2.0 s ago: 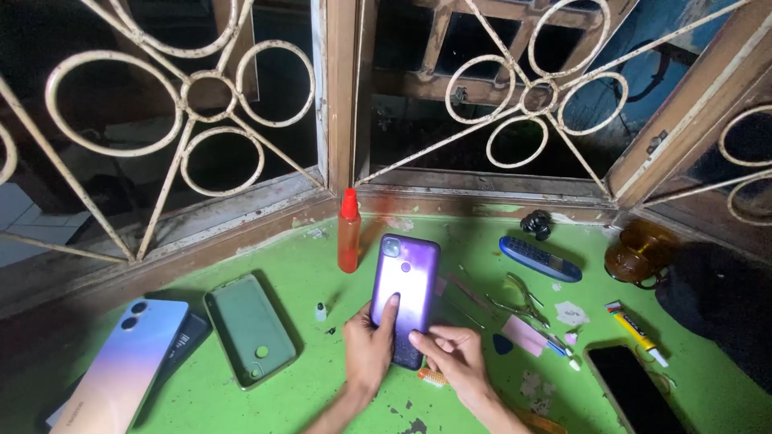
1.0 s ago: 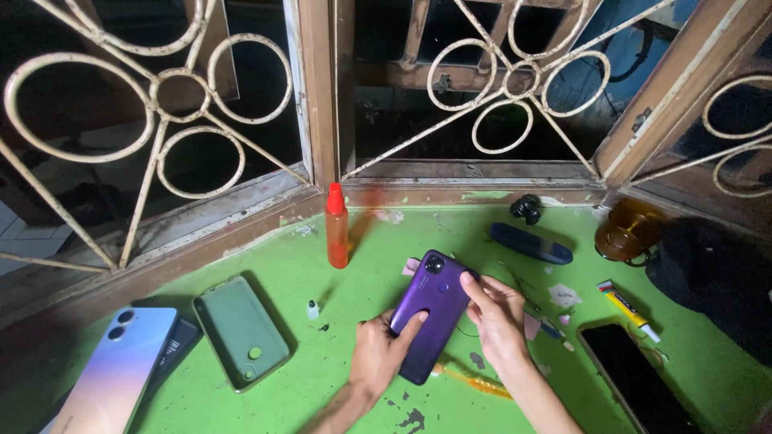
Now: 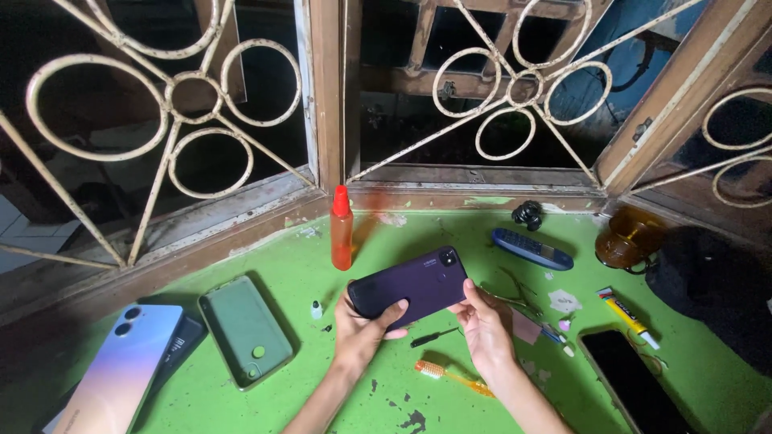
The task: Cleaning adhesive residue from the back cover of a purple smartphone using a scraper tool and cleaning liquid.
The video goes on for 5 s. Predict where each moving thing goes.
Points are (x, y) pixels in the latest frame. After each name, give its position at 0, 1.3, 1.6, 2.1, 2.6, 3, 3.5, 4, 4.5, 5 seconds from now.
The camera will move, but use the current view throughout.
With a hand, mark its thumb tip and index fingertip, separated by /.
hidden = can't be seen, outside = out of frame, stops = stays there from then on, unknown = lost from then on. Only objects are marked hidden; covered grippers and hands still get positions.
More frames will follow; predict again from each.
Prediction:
purple smartphone: (409, 289) (417, 307) (415, 311) (391, 309) (403, 319) (409, 330) (409, 344) (413, 363) (422, 341) (434, 281)
left hand: (405, 307)/(380, 287) (411, 320)/(389, 295) (409, 323)/(392, 295) (383, 297)/(368, 291) (420, 324)/(393, 287) (418, 330)/(409, 295) (423, 349)/(424, 311) (426, 376)/(433, 337) (417, 319)/(424, 317) (342, 277)/(396, 269)
right hand: (465, 291)/(463, 289) (463, 284)/(454, 295) (460, 286)/(454, 298) (433, 315)/(436, 327) (426, 327)/(427, 326) (429, 321)/(427, 322) (434, 316)/(434, 332) (448, 293)/(464, 328) (468, 283)/(471, 318) (491, 268)/(474, 286)

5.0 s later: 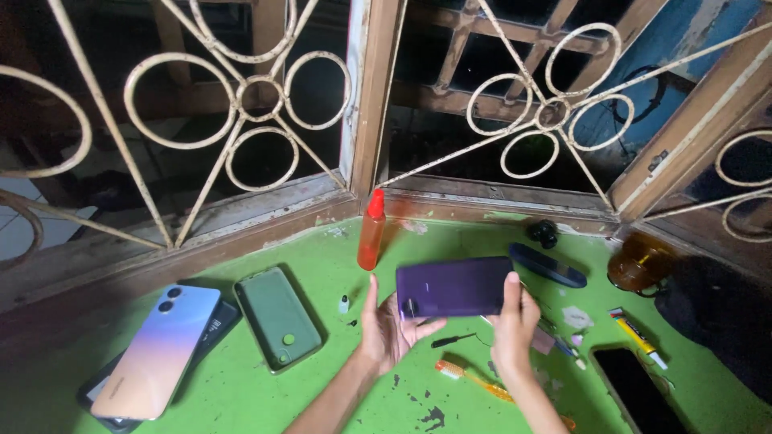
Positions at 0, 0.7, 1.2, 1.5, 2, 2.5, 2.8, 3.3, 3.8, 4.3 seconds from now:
purple smartphone: (455, 288) (415, 334) (415, 336) (416, 317) (420, 325) (421, 333) (426, 334) (420, 337) (418, 337) (414, 334)
small clear dropper bottle: (344, 306) (344, 306) (344, 306) (344, 306) (344, 306) (430, 266) (442, 311) hidden hidden hidden
tiny black bottle cap: (344, 298) (344, 298) (344, 298) (344, 298) (346, 297) (411, 303) (451, 307) hidden hidden hidden
left hand: (374, 276)/(421, 273) (402, 290)/(414, 276) (401, 290)/(417, 278) (413, 287)/(448, 300) (427, 301)/(424, 338) (422, 312)/(441, 301) (420, 322)/(419, 310) (414, 316)/(435, 328) (416, 314)/(434, 326) (419, 319)/(433, 314)
right hand: (511, 278)/(493, 295) (413, 401)/(424, 417) (419, 405)/(426, 428) (397, 369)/(418, 394) (352, 317)/(338, 303) (427, 279)/(411, 250) (444, 318)/(437, 310) (436, 322)/(431, 305) (433, 325)/(431, 316) (429, 327)/(429, 317)

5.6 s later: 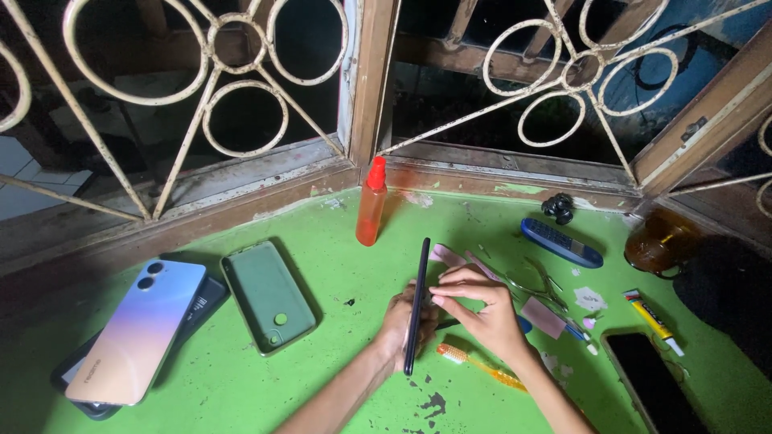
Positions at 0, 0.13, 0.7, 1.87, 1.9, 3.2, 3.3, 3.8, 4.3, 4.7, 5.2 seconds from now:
purple smartphone: (417, 306) (416, 306) (411, 301) (407, 290) (402, 286) (384, 277) (385, 277) (390, 281) (398, 288) (404, 293) (411, 300)
small clear dropper bottle: (428, 301) (431, 298) (427, 294) (436, 319) (432, 325) (429, 339) (431, 339) (432, 334) (435, 329) (440, 322) (447, 312)
left hand: (429, 305)/(439, 293) (428, 303)/(436, 307) (422, 294)/(428, 306) (401, 281)/(412, 281) (393, 272)/(415, 283) (357, 260)/(373, 266) (357, 259)/(373, 266) (363, 258)/(384, 268) (372, 259)/(394, 272) (381, 260)/(407, 277) (389, 262)/(414, 281)
right hand: (435, 303)/(433, 292) (440, 298)/(437, 284) (448, 307)/(442, 294) (437, 330)/(431, 315) (434, 337)/(428, 322) (422, 346)/(427, 337) (423, 345)/(429, 336) (424, 342)/(430, 334) (428, 335)/(433, 326) (431, 327)/(437, 318) (439, 317)/(445, 309)

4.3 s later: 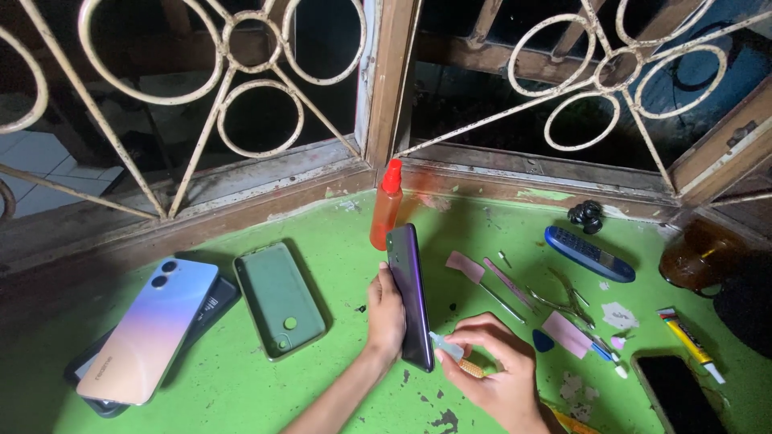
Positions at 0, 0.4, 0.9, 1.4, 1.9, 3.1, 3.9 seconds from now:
purple smartphone: (410, 298) (416, 304) (424, 312) (434, 322) (441, 327) (431, 325) (405, 296)
small clear dropper bottle: (448, 347) (454, 339) (462, 329) (479, 314) (493, 302) (497, 269) (462, 290)
left hand: (384, 267)/(406, 281) (393, 269)/(420, 287) (401, 271)/(427, 292) (415, 280)/(439, 301) (421, 284)/(445, 307) (429, 276)/(442, 318) (392, 256)/(410, 296)
right hand: (440, 353)/(446, 344) (443, 344)/(450, 336) (452, 334)/(459, 326) (469, 318)/(476, 309) (481, 308)/(489, 295) (490, 285)/(488, 262) (456, 299)/(458, 284)

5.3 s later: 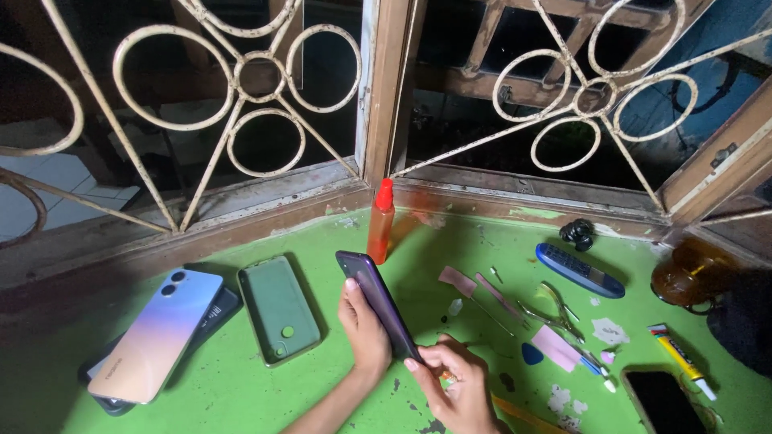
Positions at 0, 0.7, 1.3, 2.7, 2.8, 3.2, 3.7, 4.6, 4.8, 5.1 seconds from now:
purple smartphone: (379, 307) (395, 313) (414, 334) (434, 345) (440, 349) (442, 349) (460, 336) (384, 322) (378, 318) (378, 314)
left hand: (348, 285)/(368, 302) (371, 290)/(394, 295) (393, 303)/(415, 302) (425, 314)/(438, 310) (432, 318)/(438, 320) (434, 325)/(433, 321) (445, 326)/(444, 318) (369, 293)/(389, 327) (389, 309)/(382, 330) (391, 295)/(393, 320)
right hand: (410, 366)/(410, 365) (414, 368)/(421, 365) (428, 358)/(440, 366) (448, 340)/(461, 345) (461, 334)/(473, 334) (464, 336)/(478, 339) (505, 310)/(503, 313) (399, 365)/(413, 372) (388, 365)/(406, 374) (443, 331)/(473, 300)

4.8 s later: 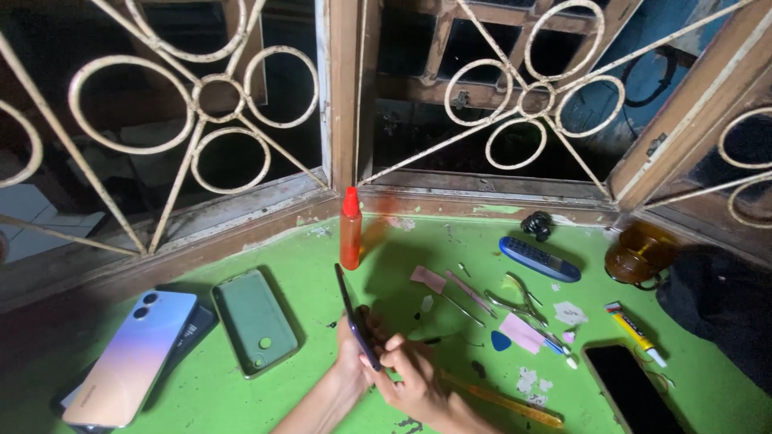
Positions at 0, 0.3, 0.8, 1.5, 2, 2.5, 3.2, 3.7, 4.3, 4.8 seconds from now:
small clear dropper bottle: (427, 304) (427, 304) (427, 304) (427, 298) (369, 360) (367, 366) (368, 366) (377, 363) (368, 362) (365, 363)
left hand: (368, 309)/(361, 330) (368, 296)/(372, 319) (380, 306)/(375, 308) (377, 302)/(374, 306) (373, 296)/(371, 303) (375, 295)/(372, 312) (372, 295)/(367, 323) (357, 302)/(360, 319) (363, 306)/(361, 320) (369, 301)/(363, 323)
right hand: (368, 361)/(385, 367) (419, 324)/(443, 291) (422, 318)/(435, 288) (426, 305)/(426, 294) (379, 376)/(389, 356) (376, 377)/(379, 360) (383, 377)/(386, 362) (387, 374)/(388, 358) (384, 370)/(387, 354) (385, 367)/(389, 355)

